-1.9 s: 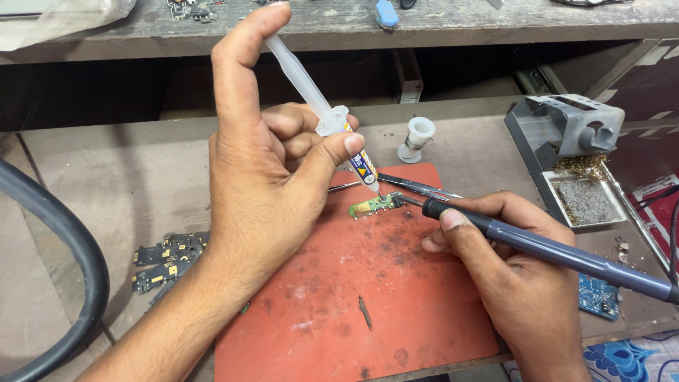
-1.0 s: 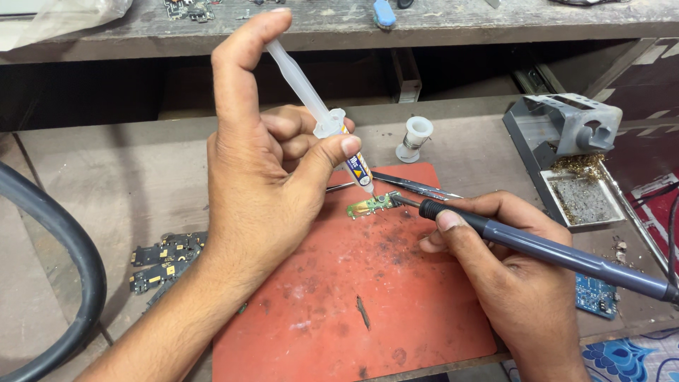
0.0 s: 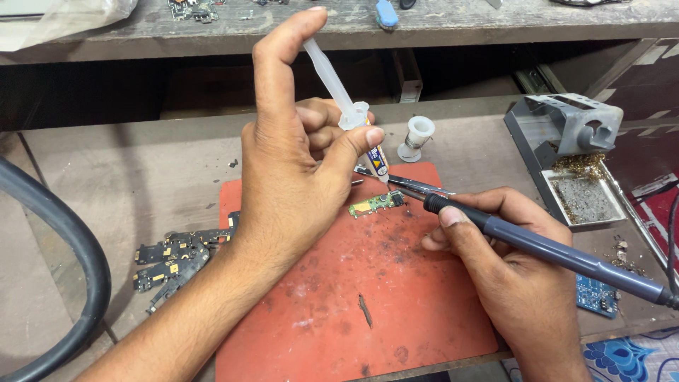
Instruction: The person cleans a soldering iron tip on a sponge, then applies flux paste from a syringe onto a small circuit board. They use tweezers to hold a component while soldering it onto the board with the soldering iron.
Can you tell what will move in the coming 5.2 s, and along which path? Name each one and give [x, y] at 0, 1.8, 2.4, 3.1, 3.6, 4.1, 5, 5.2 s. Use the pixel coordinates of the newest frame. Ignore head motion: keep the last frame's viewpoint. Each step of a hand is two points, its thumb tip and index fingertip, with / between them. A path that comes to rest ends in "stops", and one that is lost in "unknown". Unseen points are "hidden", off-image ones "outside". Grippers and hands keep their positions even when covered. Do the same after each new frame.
flux paste syringe: [349, 109] [344, 123] [337, 121] [332, 126] [330, 123] [324, 118] [336, 117] [341, 118]
left hand: [369, 127]/[304, 11] [362, 144]/[304, 29] [353, 137]/[287, 20] [349, 142]/[288, 26] [347, 139]/[283, 24] [341, 133]/[272, 24] [356, 133]/[285, 19] [357, 135]/[291, 22]

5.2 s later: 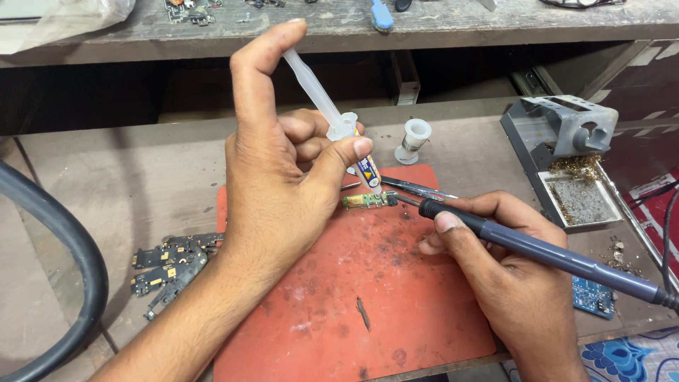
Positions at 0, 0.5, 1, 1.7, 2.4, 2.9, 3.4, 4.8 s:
flux paste syringe: [336, 121] [317, 113] [331, 116] [332, 116] [342, 126] [338, 125] [332, 122] [318, 95]
left hand: [352, 138]/[285, 26] [339, 128]/[259, 18] [349, 132]/[272, 23] [351, 132]/[278, 40] [360, 138]/[297, 50] [358, 137]/[289, 48] [351, 136]/[280, 48] [337, 106]/[248, 31]

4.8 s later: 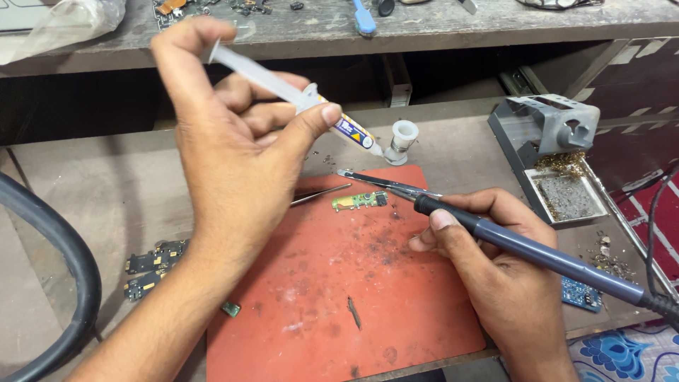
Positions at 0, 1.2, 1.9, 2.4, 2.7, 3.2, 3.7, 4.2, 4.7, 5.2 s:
flux paste syringe: [300, 99] [295, 155] [284, 155] stops
blue-handled soldering iron: [520, 245] [518, 246] [548, 251] [550, 251] [551, 251] [552, 250] [554, 251] [551, 250] [581, 233] outside
small green circuit board strip: [360, 201] [360, 201] [380, 196] [382, 196] [379, 198] [385, 195] [392, 192] [382, 201] [379, 205] hidden
left hand: [323, 109]/[233, 38] [296, 161]/[284, 138] [380, 206]/[369, 197] [372, 202]/[367, 198] [371, 204]/[370, 193] [379, 201]/[374, 179] [377, 188]/[375, 179] [364, 206]/[362, 194] [360, 206]/[362, 191] [526, 122]/[538, 98]
right hand: [442, 217]/[438, 208] [440, 218]/[438, 210] [478, 205]/[464, 189] [481, 206]/[467, 186] [483, 204]/[470, 186] [487, 202]/[471, 185] [488, 202]/[473, 185] [465, 217]/[469, 195] [534, 198]/[519, 216] outside/[677, 167]

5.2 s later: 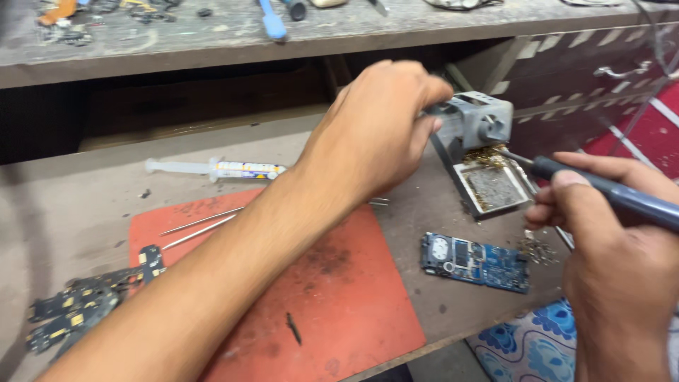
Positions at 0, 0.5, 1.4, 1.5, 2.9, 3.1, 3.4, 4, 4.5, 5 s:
blue-handled soldering iron: [621, 196] [580, 193] [582, 178] [581, 179] [572, 188] [630, 196] [671, 162] [648, 151] [646, 139] [647, 143]
blue phone circuit board: [474, 262] [474, 262] [474, 262] [474, 262] [474, 262] [474, 262] [474, 262] [462, 245] [434, 162] [412, 142]
left hand: [431, 123]/[440, 99] [465, 115]/[466, 108] [446, 116]/[458, 108] [446, 116]/[458, 109] [447, 114]/[457, 110] [458, 124]/[458, 112] [465, 266]/[456, 221] [427, 262]/[427, 223] [432, 193]/[435, 153] [425, 163]/[410, 141]
right hand: [564, 171]/[560, 155] [502, 165]/[501, 154] [494, 157]/[485, 156] [497, 153]/[488, 150] [496, 156]/[490, 156] [568, 171]/[559, 169] outside/[660, 160] outside/[635, 152] outside/[646, 161] outside/[642, 159]

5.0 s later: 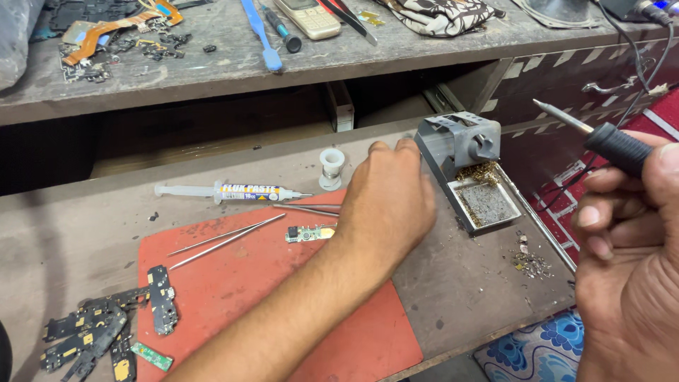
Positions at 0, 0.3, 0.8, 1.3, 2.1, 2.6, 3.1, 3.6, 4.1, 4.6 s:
blue-handled soldering iron: [634, 155] [620, 159] [582, 205] [558, 202] [551, 225] [542, 219] [500, 217] [478, 217] [463, 258] [456, 259]
blue phone circuit board: [410, 158] [403, 149] [375, 181] stops
black tweezers: [318, 209] [318, 209] [318, 209] [318, 209] [318, 209] [292, 233] [262, 261] [318, 236] [255, 193] [253, 201]
left hand: [423, 177]/[408, 156] [431, 196]/[414, 199] [445, 142]/[444, 137] [450, 140]/[441, 141] [337, 207]/[343, 208] [311, 201]/[336, 158] [232, 260]/[259, 248] [309, 276]/[320, 242] [279, 225]/[280, 206] [278, 226]/[275, 210]
right hand: [669, 156]/[632, 171] [647, 160]/[615, 156] [513, 176]/[508, 171] [491, 173]/[489, 169] [492, 195]/[474, 186] [497, 188]/[478, 164] [457, 190]/[443, 163] [439, 193]/[426, 174] [385, 242]/[384, 224] [372, 247]/[370, 241]

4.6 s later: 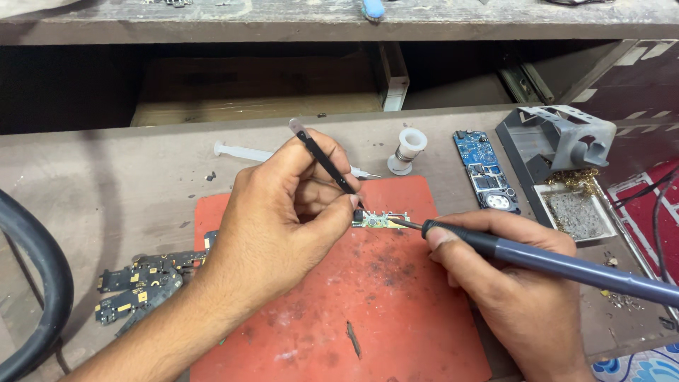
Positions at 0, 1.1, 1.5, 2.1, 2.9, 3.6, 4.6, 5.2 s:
blue-handled soldering iron: [541, 261] [564, 168] [565, 168] [565, 168] [600, 199] [540, 261] [531, 265] [533, 263]
black tweezers: [329, 167] [411, 119] [412, 118] [412, 118] [408, 113] [349, 168] stops
left hand: [347, 197]/[348, 179] [386, 159]/[402, 142] [387, 158]/[403, 142] [384, 157]/[403, 140] [390, 166]/[406, 140] [357, 205]/[364, 191] stops
right hand: [440, 234]/[436, 226] [486, 152]/[478, 154] [485, 150]/[476, 153] [487, 149]/[477, 153] [512, 175]/[500, 162] [435, 241]/[434, 232] [427, 245]/[427, 232] [428, 245]/[428, 233]

